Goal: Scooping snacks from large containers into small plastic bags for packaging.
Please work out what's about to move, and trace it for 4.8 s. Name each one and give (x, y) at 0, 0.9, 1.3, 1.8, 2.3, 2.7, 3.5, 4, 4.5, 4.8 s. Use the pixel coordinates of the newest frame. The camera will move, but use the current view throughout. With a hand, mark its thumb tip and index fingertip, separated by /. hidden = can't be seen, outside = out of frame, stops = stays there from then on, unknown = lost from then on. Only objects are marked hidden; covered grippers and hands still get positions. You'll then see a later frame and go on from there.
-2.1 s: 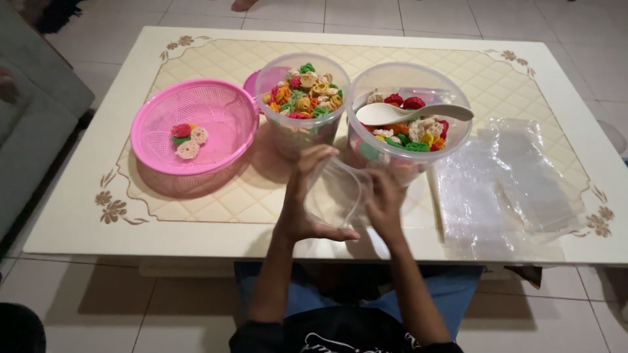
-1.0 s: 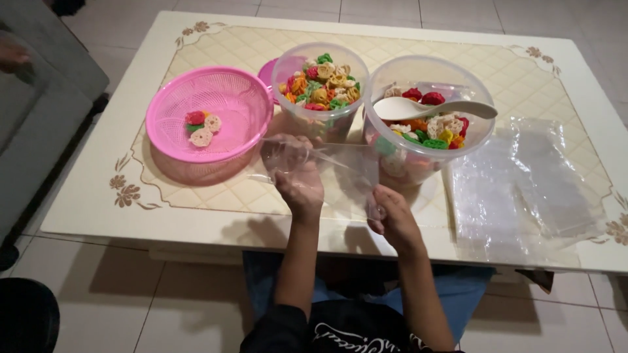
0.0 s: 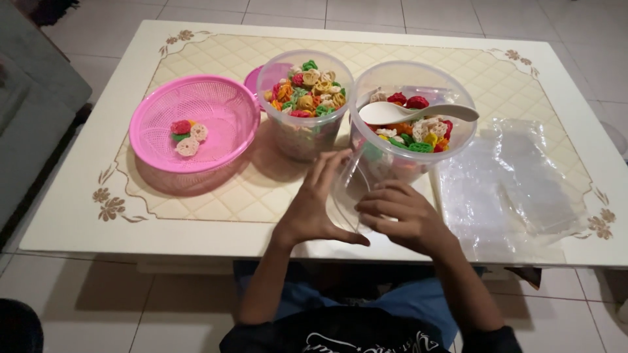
white plastic spoon: (416, 114) (410, 115) (408, 106) (417, 107) (407, 108) (415, 111) (404, 117) (399, 116) (399, 116) (411, 107)
small clear plastic bag: (353, 191) (342, 176) (329, 173) (329, 171) (332, 172) (331, 173) (338, 171) (333, 170) (334, 168) (331, 163)
round cream cracker: hidden hidden hidden hidden hidden hidden hidden (361, 121) (360, 120) (367, 109)
left hand: (368, 243)/(352, 149) (370, 202)/(346, 148) (366, 202)/(336, 139) (362, 197)/(336, 135) (366, 197)/(336, 132) (363, 197)/(333, 134) (372, 196)/(345, 135) (365, 193)/(340, 133) (365, 192)/(338, 134) (361, 182)/(337, 127)
right hand: (362, 217)/(360, 224) (412, 113)/(417, 111) (415, 104)/(415, 104) (418, 109)/(420, 107) (409, 109)/(414, 109) (424, 113)/(423, 112) (400, 120)/(402, 117) (397, 117)/(401, 115) (402, 116)/(401, 115) (405, 107)/(406, 107)

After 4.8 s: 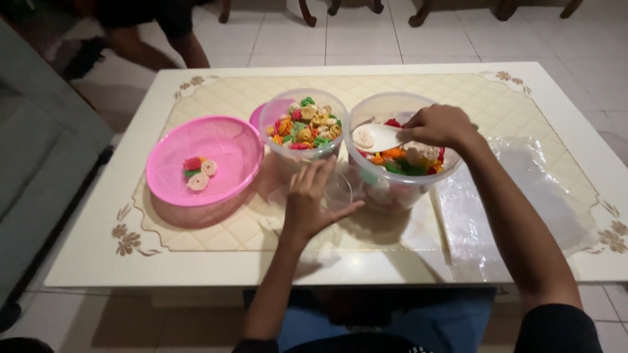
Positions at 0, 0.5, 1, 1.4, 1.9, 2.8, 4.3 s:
white plastic spoon: (404, 134) (417, 147) (415, 128) (409, 122) (408, 133) (425, 137) (416, 138)
round cream cracker: (364, 138) (365, 157) hidden hidden hidden hidden hidden
right hand: (399, 135)/(401, 135) (417, 149)/(426, 154) (419, 134)/(421, 138) (420, 125)/(408, 119) (411, 134)/(408, 131) (430, 139)/(426, 133) (412, 141)/(414, 135)

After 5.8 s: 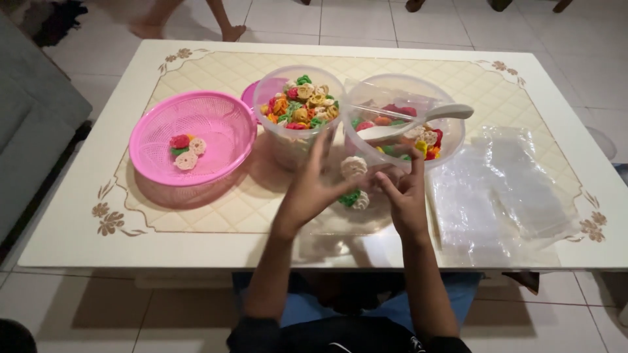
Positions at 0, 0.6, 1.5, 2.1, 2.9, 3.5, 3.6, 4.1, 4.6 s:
small clear plastic bag: (368, 152) (360, 148) (372, 152) (374, 164) (374, 158) (366, 162) (360, 166) (349, 181) (352, 202)
round cream cracker: (360, 200) (366, 190) (375, 192) (371, 206) (379, 197) (371, 200) (365, 213) hidden hidden
round green cracker: (348, 197) (346, 185) (356, 188) (347, 202) (351, 190) (339, 193) (338, 200) (339, 219) (346, 248)
round cream cracker: (353, 168) (346, 163) (355, 165) (365, 187) (371, 175) (358, 178) (360, 180) (368, 200) hidden
left hand: (370, 181)/(328, 121) (365, 196)/(354, 177) (362, 194)/(355, 182) (368, 208)/(356, 190) (365, 197)/(360, 186) (362, 191)/(354, 188) (364, 197)/(348, 195) (362, 198)/(360, 189) (311, 217)/(371, 168)
right hand: (381, 170)/(401, 141) (355, 205)/(372, 175) (357, 207)/(364, 188) (354, 214)/(358, 187) (360, 208)/(372, 183) (359, 215)/(371, 181) (361, 218)/(371, 189) (355, 211)/(361, 194) (356, 228)/(360, 213)

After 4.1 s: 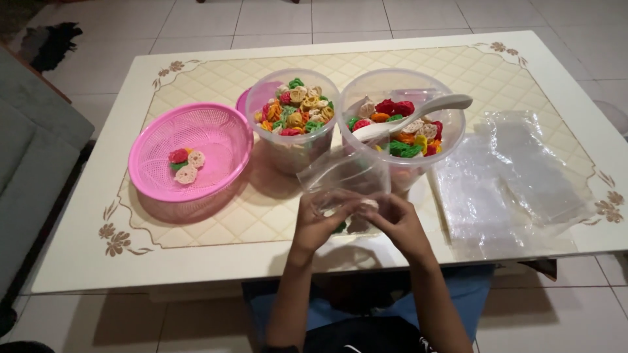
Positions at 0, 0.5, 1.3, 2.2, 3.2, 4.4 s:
white plastic spoon: (411, 118) (411, 118) (406, 123) (402, 121) (398, 125) (398, 117)
small clear plastic bag: (347, 186) (350, 210) (340, 197) (336, 192) (337, 180) (330, 179)
round green cracker: (339, 227) (347, 258) hidden hidden hidden hidden
left hand: (361, 204)/(358, 195) (307, 232)/(366, 175) (366, 231)/(326, 162) (362, 226)/(322, 160) (368, 186)/(320, 140) (356, 196)/(310, 147)
right hand: (356, 216)/(361, 198) (358, 234)/(361, 218) (404, 125)/(407, 117) (400, 122)/(399, 121) (403, 129)/(403, 127) (398, 119)/(399, 114)

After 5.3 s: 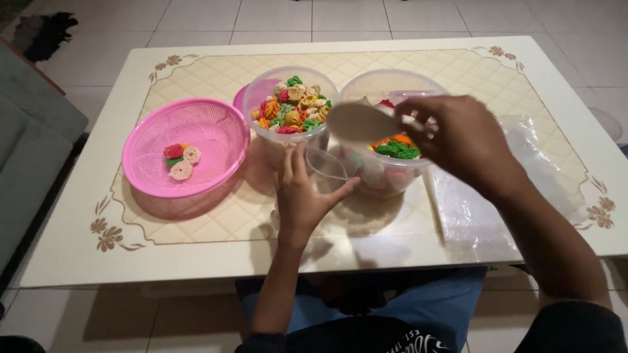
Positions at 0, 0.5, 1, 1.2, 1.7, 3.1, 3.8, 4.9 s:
small clear plastic bag: (327, 175) (319, 180) (347, 177) (351, 170) (367, 161) (346, 170) (353, 168) (367, 168)
round green cracker: hidden (328, 224) (358, 211) (359, 211) (372, 201) (364, 213) (365, 206) (372, 215)
round cream cracker: hidden hidden (322, 194) (324, 196) (337, 193) (328, 203) (332, 203) (338, 200)
round red cracker: (335, 159) (317, 190) (349, 180) (367, 182) (383, 175) (365, 189) (368, 177) (378, 198)
left hand: (357, 185)/(304, 142) (363, 189)/(279, 128) (347, 196)/(341, 176) (349, 188)/(344, 180) (349, 196)/(346, 191) (351, 221)/(341, 207) (347, 215)/(342, 197) (352, 209)/(340, 194)
right hand: (407, 134)/(397, 115) (347, 213)/(350, 171) (349, 196)/(355, 170) (349, 194)/(355, 181) (355, 203)/(363, 187) (350, 223)/(350, 193) (364, 203)/(359, 198) (352, 214)/(362, 203)

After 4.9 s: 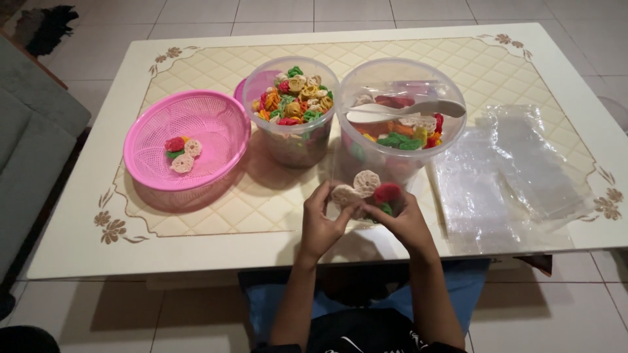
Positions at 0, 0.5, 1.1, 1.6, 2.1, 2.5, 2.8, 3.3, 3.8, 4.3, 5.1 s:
white plastic spoon: (404, 112) (404, 112) (404, 112) (404, 112) (404, 112) (397, 115) (397, 107) (394, 100) (402, 111) (418, 103) (416, 97)
small clear plastic bag: (376, 162) (374, 162) (369, 161) (351, 186) (333, 201) (338, 188) (332, 182) (337, 180) (333, 180) (329, 170) (331, 170)
round red cracker: (387, 192) (385, 196) (380, 188) (374, 192) (337, 210) hidden hidden hidden hidden hidden hidden
round orange cracker: hidden hidden hidden hidden hidden hidden hidden hidden (367, 129) (377, 114) hidden
left hand: (360, 204)/(348, 189) (357, 208)/(346, 196) (356, 199)/(347, 188) (350, 233)/(346, 177) (334, 240)/(342, 162) (361, 211)/(331, 155) (351, 203)/(323, 152) (358, 202)/(329, 151) (354, 200)/(326, 151) (354, 182)/(326, 147) (359, 186)/(316, 139)
right hand: (360, 209)/(370, 197) (362, 215)/(369, 194) (363, 199)/(367, 186) (365, 205)/(366, 182) (355, 226)/(347, 192) (391, 110)/(392, 107) (397, 108)/(396, 102) (394, 100)/(385, 100) (399, 114)/(396, 109) (421, 103)/(417, 98) (421, 105)/(422, 101)

